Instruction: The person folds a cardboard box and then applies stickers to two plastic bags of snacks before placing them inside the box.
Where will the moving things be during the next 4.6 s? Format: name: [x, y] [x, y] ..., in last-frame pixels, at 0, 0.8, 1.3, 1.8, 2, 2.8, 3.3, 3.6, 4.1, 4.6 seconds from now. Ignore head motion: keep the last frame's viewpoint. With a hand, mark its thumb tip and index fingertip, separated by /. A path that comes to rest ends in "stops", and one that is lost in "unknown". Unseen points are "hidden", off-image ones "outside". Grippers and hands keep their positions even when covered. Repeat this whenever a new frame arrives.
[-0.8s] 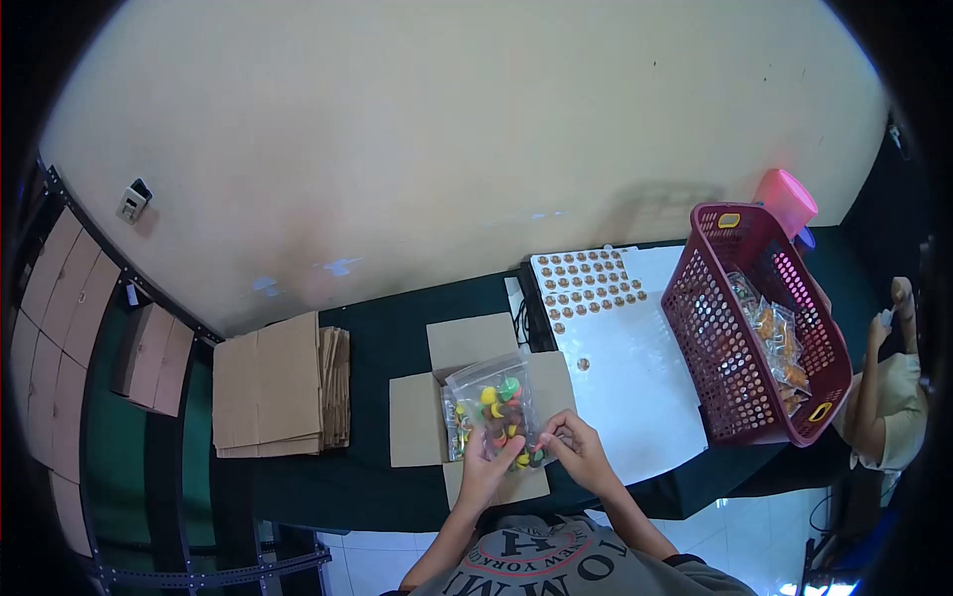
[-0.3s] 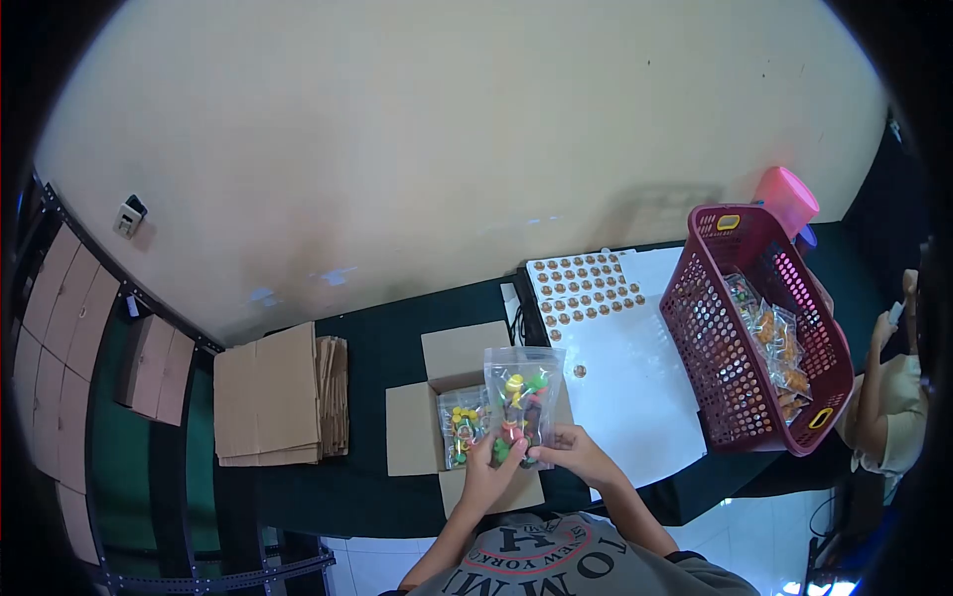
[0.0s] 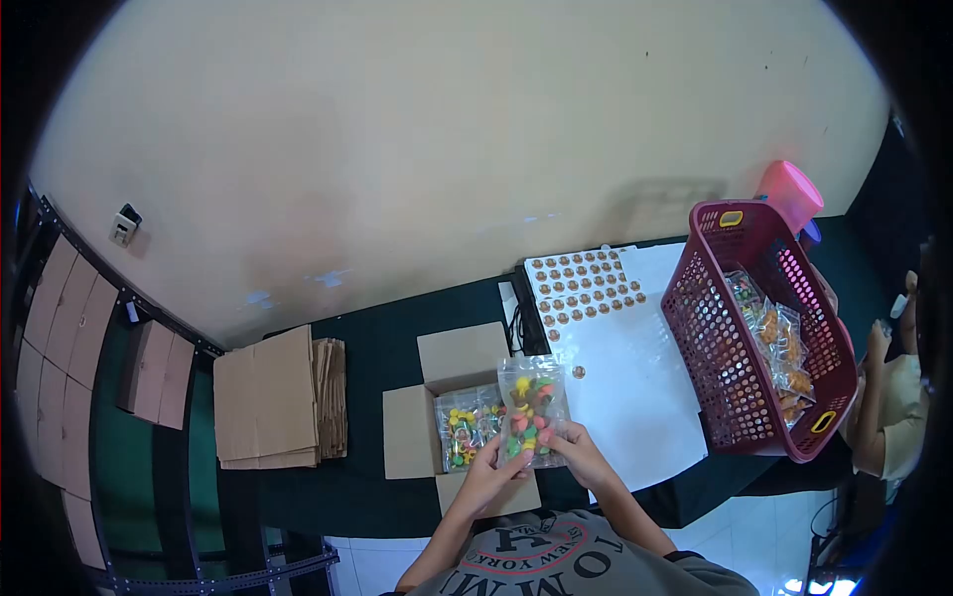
clear zip bag of colorful snacks: [533, 413] [510, 436] [484, 426] [493, 428] [502, 430] [528, 437] [524, 434] [518, 428] [508, 425] [506, 427]
round orange sticker: [578, 371] [578, 371] [578, 372] [578, 378] [584, 381] [535, 455] [530, 449] [525, 443] [516, 435] [511, 440]
left hand: [530, 453]/[525, 437] [508, 441]/[508, 432] [480, 434]/[481, 425] [496, 440]/[490, 426] [506, 445]/[498, 428] [521, 457]/[520, 438] [517, 455]/[518, 434] [506, 443]/[516, 432] [510, 443]/[508, 427] [503, 444]/[506, 431]
right hand: [544, 435]/[532, 430] [525, 437]/[518, 424] [576, 374]/[586, 370] [578, 379]/[580, 377] [589, 378]/[586, 378] [546, 455]/[552, 435] [541, 449]/[547, 432] [537, 443]/[543, 426] [524, 444]/[533, 428] [523, 433]/[530, 417]

